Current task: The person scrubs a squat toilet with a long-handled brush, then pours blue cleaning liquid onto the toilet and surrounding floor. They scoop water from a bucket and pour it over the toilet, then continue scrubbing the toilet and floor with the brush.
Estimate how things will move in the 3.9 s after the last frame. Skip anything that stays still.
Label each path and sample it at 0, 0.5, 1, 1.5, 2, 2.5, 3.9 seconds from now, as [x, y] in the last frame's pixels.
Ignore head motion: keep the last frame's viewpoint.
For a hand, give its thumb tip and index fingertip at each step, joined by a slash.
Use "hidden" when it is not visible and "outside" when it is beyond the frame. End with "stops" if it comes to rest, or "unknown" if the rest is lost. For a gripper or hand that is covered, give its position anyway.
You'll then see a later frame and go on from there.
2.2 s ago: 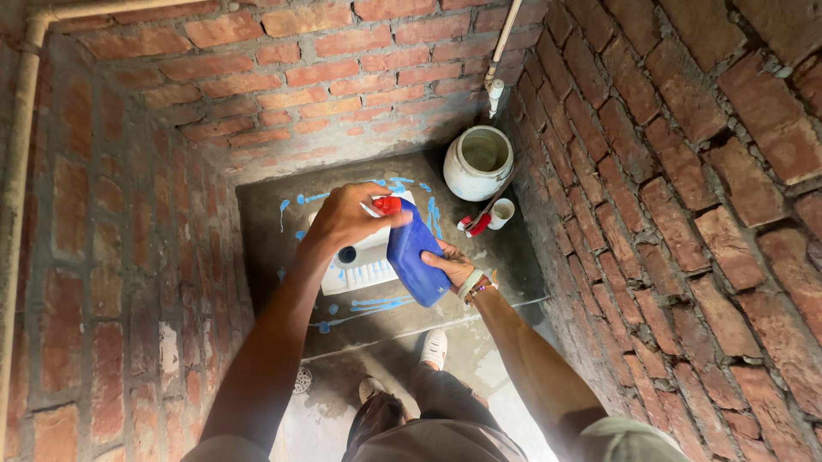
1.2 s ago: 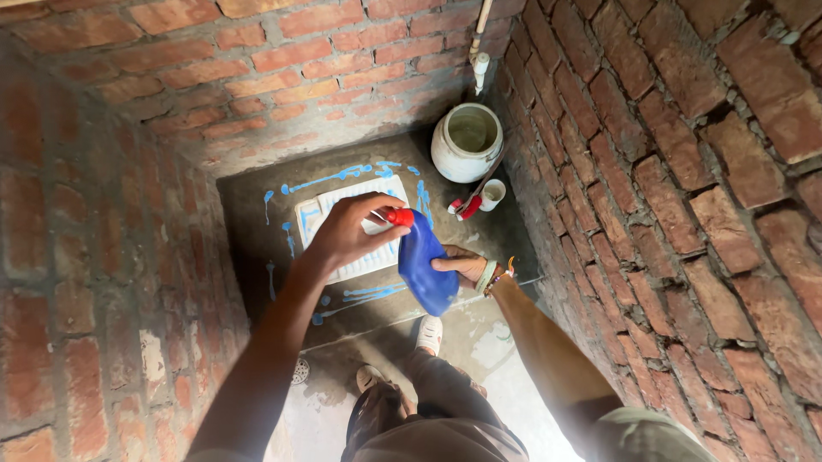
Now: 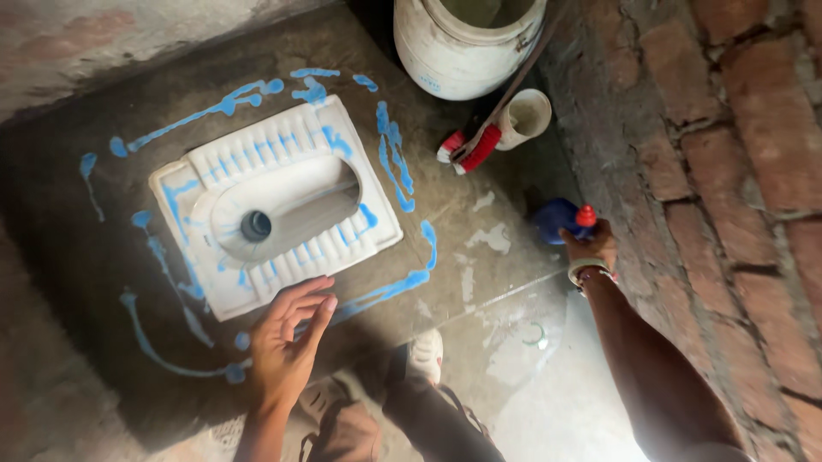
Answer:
white plastic mug: [523, 118] [523, 118] [523, 118] [539, 128] [549, 109] outside [484, 30]
left hand: [331, 304]/[325, 282] [340, 278]/[330, 254] [338, 284]/[329, 263] [334, 282]/[325, 263] [326, 316]/[319, 287] [310, 364]/[306, 314] [372, 162]/[355, 135]
right hand: [561, 232]/[589, 225] [571, 244]/[607, 231] [547, 88]/[558, 71] [528, 146]/[539, 134] [576, 122]/[579, 110] outside [528, 7]/[532, 8]

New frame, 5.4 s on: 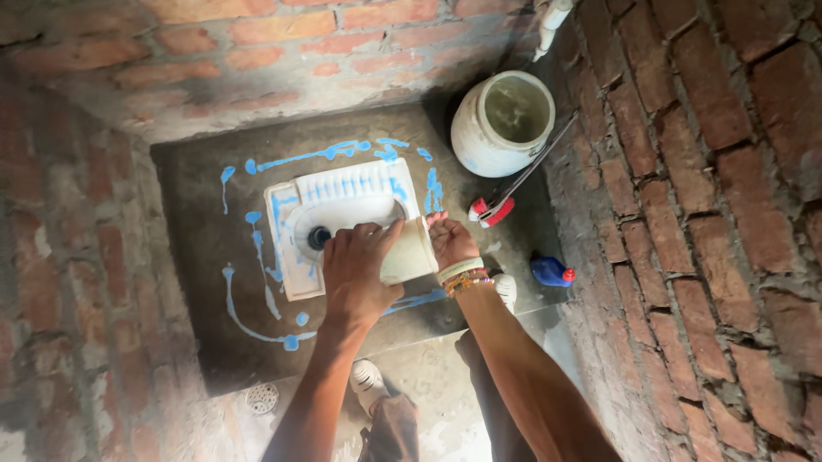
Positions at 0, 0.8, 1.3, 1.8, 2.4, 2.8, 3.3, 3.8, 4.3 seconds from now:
white plastic mug: [406, 252] [259, 260] [268, 271] [115, 357] [201, 362] [420, 270] [541, 212] [536, 212] [533, 189]
long-handled brush with red bristles: [518, 184] [518, 184] [518, 184] [518, 184] [518, 184] [518, 184] [518, 184] [518, 184] [522, 157]
left hand: [392, 286]/[400, 222] [313, 284]/[250, 239] [304, 295]/[284, 232] [218, 339]/[128, 326] [279, 349]/[208, 323] [420, 302]/[389, 244] [434, 186]/[429, 173] [405, 177]/[404, 168] [401, 194]/[398, 186]

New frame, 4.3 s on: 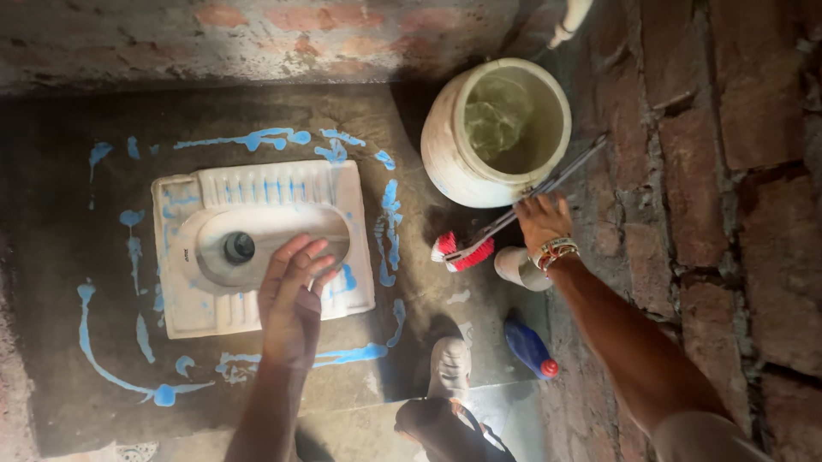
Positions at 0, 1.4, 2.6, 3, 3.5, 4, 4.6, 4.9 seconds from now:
long-handled brush with red bristles: [511, 216] [442, 247] [413, 198] [418, 317] [407, 212] [413, 291] [419, 178] [428, 294]
left hand: [300, 262]/[305, 238] [259, 341]/[276, 303] [265, 313]/[280, 286] [320, 382]/[328, 355] [419, 360]/[415, 345] [330, 399]/[329, 382] [300, 376]/[298, 354] [290, 368]/[292, 348]
right hand: [529, 220]/[519, 203] [488, 270]/[494, 255] [422, 217]/[438, 223] [421, 334]/[424, 342] [413, 231]/[421, 242] [417, 305]/[429, 316] [427, 204]/[436, 224] [434, 311]/[442, 332]

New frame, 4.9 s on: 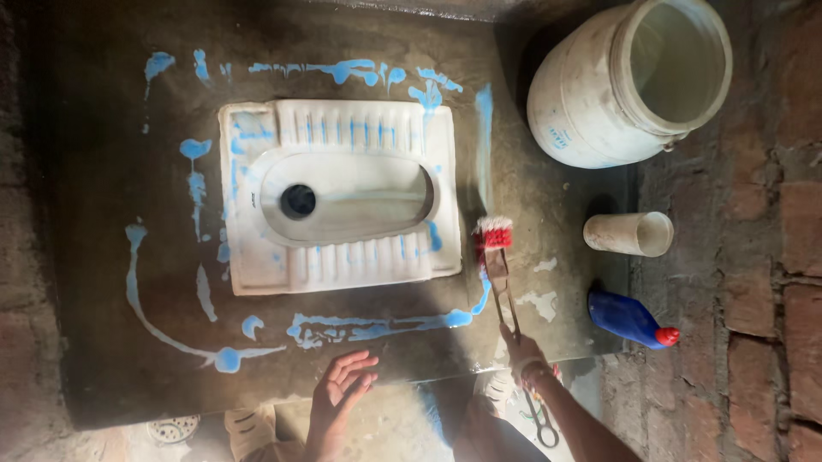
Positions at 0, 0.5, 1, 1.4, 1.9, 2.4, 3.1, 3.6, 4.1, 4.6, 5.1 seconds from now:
long-handled brush with red bristles: [505, 302] [510, 137] [454, 135] [446, 157] [335, 162] [464, 173] [396, 300] [441, 348] [461, 340] [431, 307] [406, 254]
left hand: [368, 380]/[365, 355] [370, 373]/[371, 345] [361, 377]/[365, 347] [358, 403]/[362, 376] [368, 431]/[371, 400] [353, 425]/[361, 392] outside/[305, 454] outside outside outside/[296, 446] [329, 441]/[334, 421]
right hand: [501, 321]/[506, 345] [511, 180]/[509, 212] [441, 155]/[438, 186] [428, 167]/[441, 192] [336, 178]/[361, 199] [461, 193]/[474, 225] [400, 328]/[418, 359] [449, 383]/[468, 411] [468, 368]/[489, 395] [441, 338]/[455, 348] [410, 288]/[428, 294]

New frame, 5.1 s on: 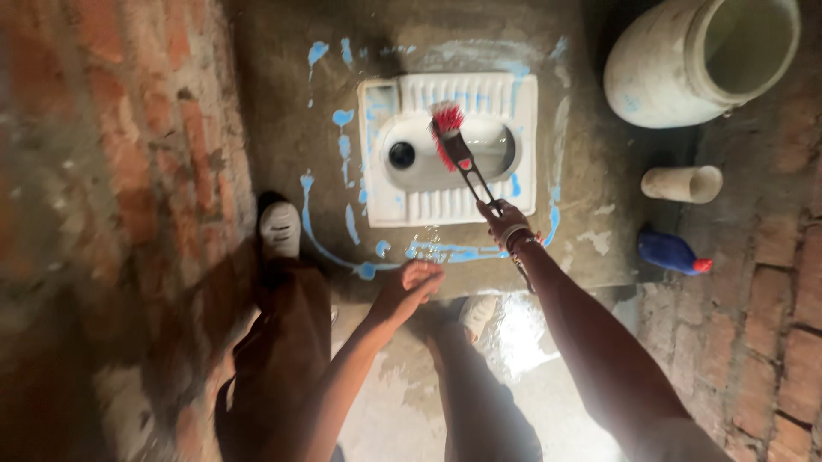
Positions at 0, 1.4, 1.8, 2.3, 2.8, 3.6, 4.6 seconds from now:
long-handled brush with red bristles: [474, 180] [498, 125] [411, 121] [470, 128] [492, 150] [482, 159] [481, 134]
left hand: [439, 279]/[437, 273] [433, 287]/[429, 272] [423, 293]/[418, 278] [420, 291]/[416, 273] [412, 284]/[410, 265] [402, 278]/[401, 261] [217, 108]/[297, 77]
right hand: [478, 204]/[487, 212] [488, 152]/[500, 156] [418, 148]/[428, 155] [449, 165]/[454, 167] [483, 183]/[486, 182] [488, 198]/[492, 191] [471, 159]/[479, 170]

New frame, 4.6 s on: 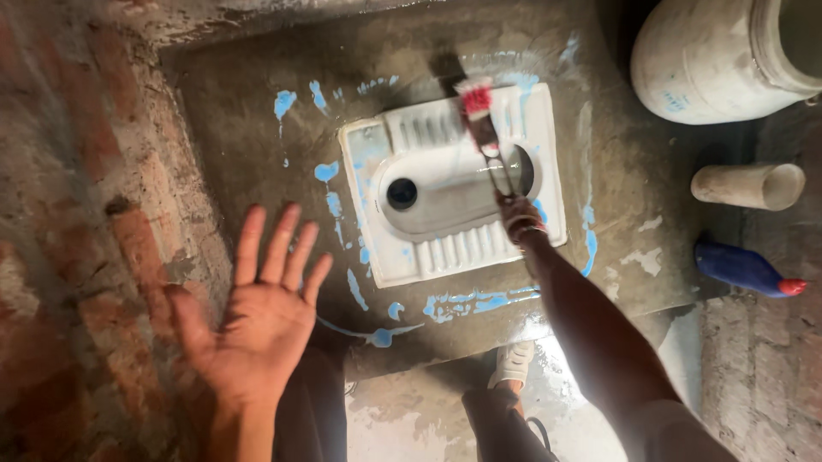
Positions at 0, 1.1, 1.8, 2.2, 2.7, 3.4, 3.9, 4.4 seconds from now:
long-handled brush with red bristles: [496, 167] [444, 168] [388, 183] [438, 155] [443, 166] [419, 156] [385, 184] [345, 200]
left hand: [143, 293]/[252, 208] [446, 223]/[453, 234] [403, 245]/[408, 252] [421, 203]/[418, 218] [416, 202]/[392, 233] [393, 199]/[360, 207] [364, 222]/[339, 232] [321, 240]/[293, 256]
right hand: [490, 199]/[500, 207] [439, 186]/[434, 197] [385, 193]/[386, 203] [477, 202]/[474, 204] [485, 210]/[472, 209] [518, 245]/[511, 246] [524, 264]/[520, 263] [528, 274]/[523, 274]

